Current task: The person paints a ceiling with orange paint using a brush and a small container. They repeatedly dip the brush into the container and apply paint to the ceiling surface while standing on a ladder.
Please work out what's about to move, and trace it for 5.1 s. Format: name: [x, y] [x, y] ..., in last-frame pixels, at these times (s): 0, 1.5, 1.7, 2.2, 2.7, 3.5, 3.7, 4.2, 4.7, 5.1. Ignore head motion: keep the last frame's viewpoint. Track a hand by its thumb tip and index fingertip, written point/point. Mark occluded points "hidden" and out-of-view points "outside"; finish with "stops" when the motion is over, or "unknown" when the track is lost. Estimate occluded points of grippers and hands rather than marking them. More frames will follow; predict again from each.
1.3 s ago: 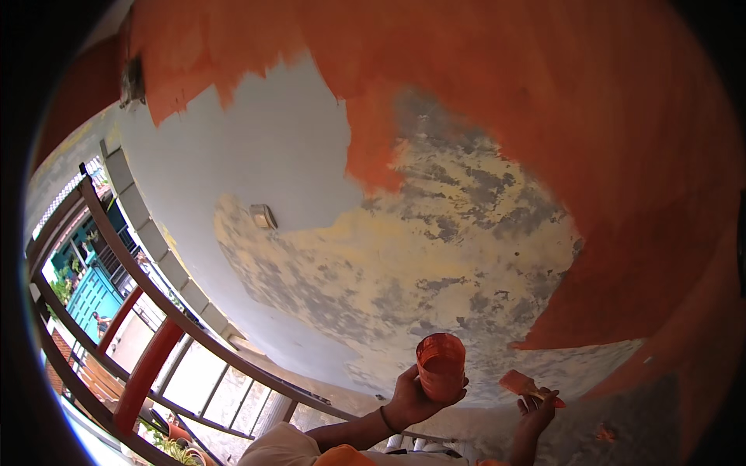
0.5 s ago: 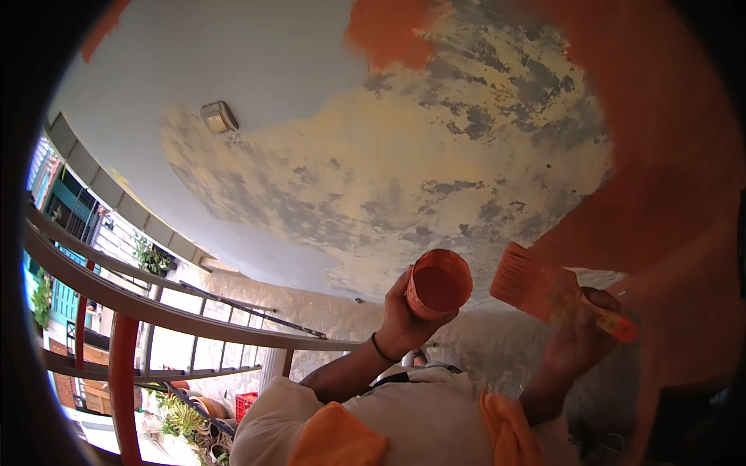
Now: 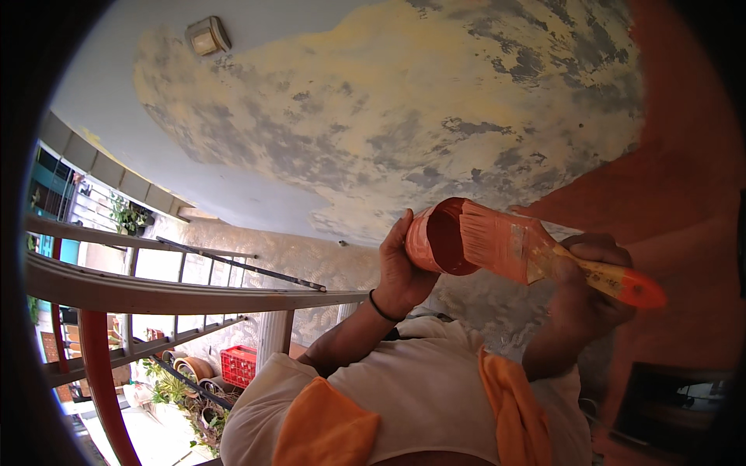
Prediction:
small orange paint cup: [442, 236] [434, 227] [436, 228] [440, 228] [432, 224] [425, 210] [399, 202] [340, 177] [355, 180] [352, 189]
paintbrush with yellow and orange handle: [550, 256] [517, 220] [517, 222] [521, 234] [507, 204] [601, 59] [504, 34] [487, 60] [470, 85] [591, 30]
left hand: [403, 210]/[440, 204] [389, 202]/[420, 193] [392, 203]/[423, 195] [399, 206]/[431, 201] [396, 203]/[427, 195] [389, 200]/[416, 189] [366, 198]/[390, 184] [309, 184]/[345, 166] [316, 185]/[346, 167] [319, 190]/[344, 174]
right hand: [555, 260]/[579, 248] [529, 217]/[537, 205] [531, 219]/[539, 207] [549, 229]/[550, 222] [535, 201]/[528, 193] [590, 60]/[604, 63] [512, 42]/[534, 33] unknown

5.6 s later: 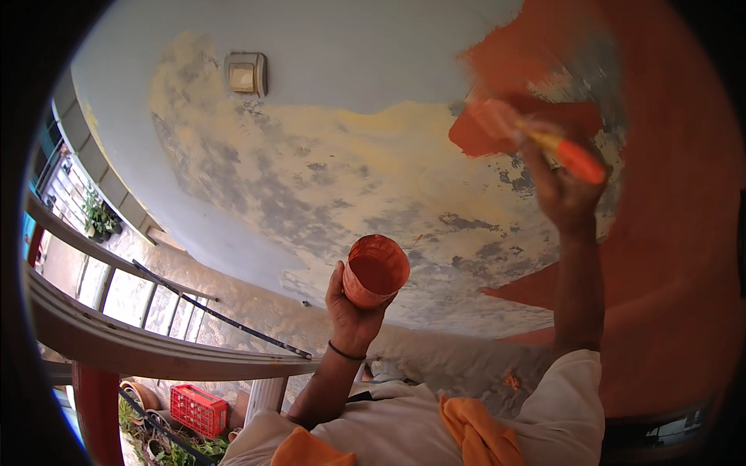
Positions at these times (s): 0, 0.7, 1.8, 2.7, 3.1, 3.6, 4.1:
paintbrush with yellow and orange handle: [530, 133] [576, 66] [575, 97] [576, 128] [635, 84] [631, 80] [683, 92]
right hand: [522, 139]/[527, 131] [573, 65]/[574, 57] [577, 91]/[575, 84] [575, 137]/[578, 133] [639, 81]/[638, 71] [630, 89]/[636, 79] [665, 83]/[669, 79]

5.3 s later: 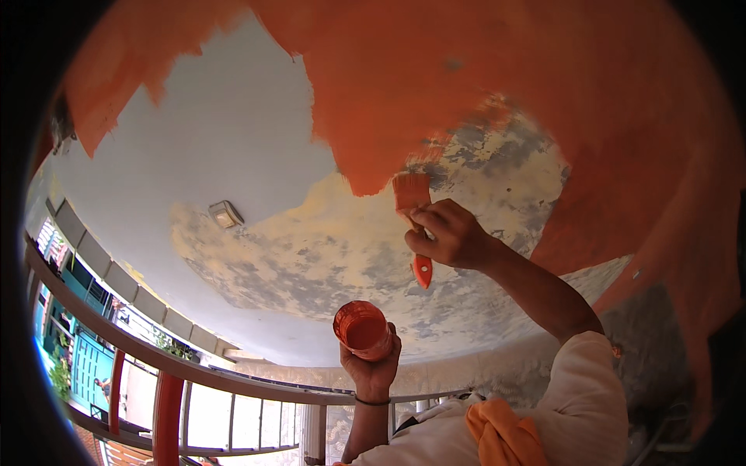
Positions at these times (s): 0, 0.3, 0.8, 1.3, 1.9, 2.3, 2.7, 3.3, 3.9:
small orange paint cup: [362, 330] [358, 344] [359, 352] [351, 355] [345, 359] [351, 356] [356, 356] stops
paintbrush with yellow and orange handle: [416, 224] [495, 73] [405, 189] [515, 175] [425, 203] [480, 194] [505, 190] [475, 192] [499, 189]
left hand: [343, 332]/[364, 315] [338, 346]/[359, 330] [339, 352]/[359, 335] [335, 358]/[355, 342] [329, 360]/[350, 342] [333, 355]/[357, 339] [339, 356]/[363, 340] stops
right hand: [421, 223]/[422, 224] [489, 74]/[489, 66] [408, 185]/[405, 182] [503, 184]/[504, 178] [420, 207]/[426, 203] [479, 200]/[488, 196] [490, 198]/[492, 187] [466, 199]/[474, 194] [487, 198]/[491, 190]

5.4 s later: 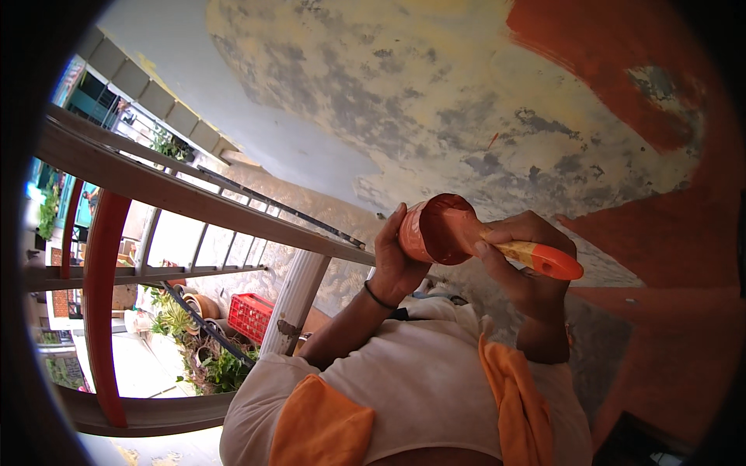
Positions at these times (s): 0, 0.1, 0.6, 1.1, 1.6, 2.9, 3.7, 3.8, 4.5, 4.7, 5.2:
small orange paint cup: [436, 230] [435, 233] [434, 234] [432, 229] [426, 227] [404, 224] [376, 228] [373, 233] [372, 238] [369, 232] [375, 230]
paintbrush with yellow and orange handle: [501, 242] [492, 245] [475, 242] [515, 224] [512, 221] [589, 164] [627, 127] [636, 137] [623, 129] [682, 203] [617, 159]
left hand: [396, 204]/[433, 201] [394, 206]/[432, 203] [393, 208]/[428, 204] [392, 205]/[426, 199] [388, 205]/[423, 198] [384, 210]/[411, 202] [366, 206]/[402, 194] [362, 210]/[399, 196] [364, 214]/[395, 202] [366, 212]/[395, 200] [369, 208]/[400, 198]
right hand: [483, 245]/[490, 239] [472, 242]/[477, 235] [455, 242]/[459, 234] [511, 224]/[523, 212] [517, 229]/[526, 208] [600, 181]/[600, 170] [579, 85]/[586, 78] [595, 100]/[602, 93] [619, 132]/[635, 136] [683, 197]/[686, 202] [619, 151]/[634, 150]

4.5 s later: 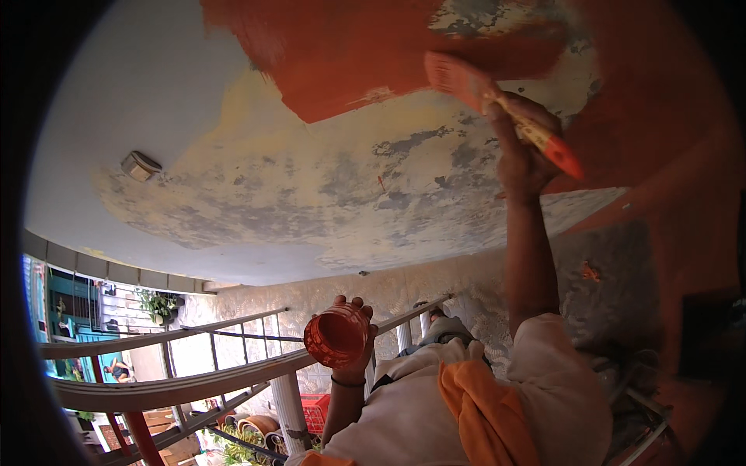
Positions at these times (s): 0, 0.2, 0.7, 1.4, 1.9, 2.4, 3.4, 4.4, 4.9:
paintbrush with yellow and orange handle: [501, 107] [619, 122] [515, 141] [509, 106] [667, 129] [501, 107] [632, 51] [424, 101] [426, 75]
right hand: [499, 114]/[518, 106] [617, 117]/[623, 118] [515, 127]/[527, 120] [513, 97]/[523, 88] [654, 112]/[662, 115] [491, 108]/[501, 101] [623, 41]/[630, 39] [436, 73]/[432, 74] [449, 57]/[436, 57]

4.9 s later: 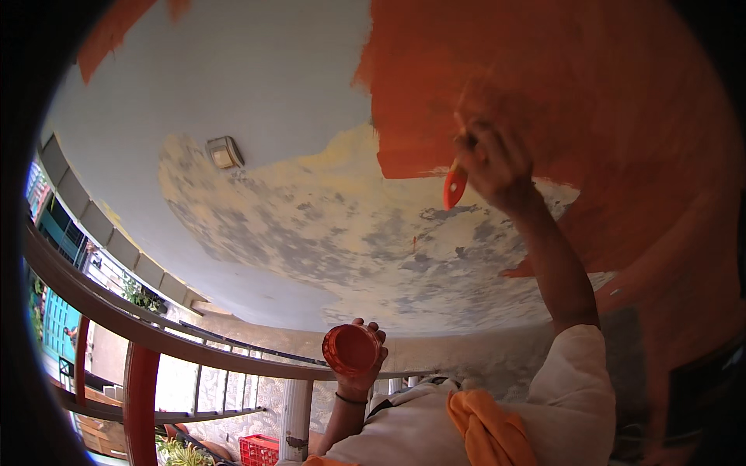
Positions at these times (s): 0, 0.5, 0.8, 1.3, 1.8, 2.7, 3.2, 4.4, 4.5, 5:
small orange paint cup: [351, 349] [355, 352] [348, 357] [354, 357] [367, 355] [355, 354] [352, 346] [352, 356] stops
paintbrush with yellow and orange handle: [463, 151] [527, 160] [431, 197] [586, 212] [412, 157] [572, 142] [515, 163] [556, 220] [521, 207] [519, 204]
left hand: [331, 338]/[358, 320] [331, 339]/[358, 323] [327, 342]/[355, 325] [334, 341]/[362, 327] [340, 335]/[368, 325] [330, 338]/[358, 327] [338, 333]/[366, 324] [346, 341]/[369, 328] stops
right hand: [477, 143]/[471, 142] [508, 158]/[517, 154] [430, 199]/[437, 193] [572, 194]/[578, 192] [407, 158]/[406, 154] [565, 138]/[569, 138] [513, 164]/[518, 162] [549, 218]/[558, 213] [513, 213]/[520, 202] [515, 209]/[523, 206]

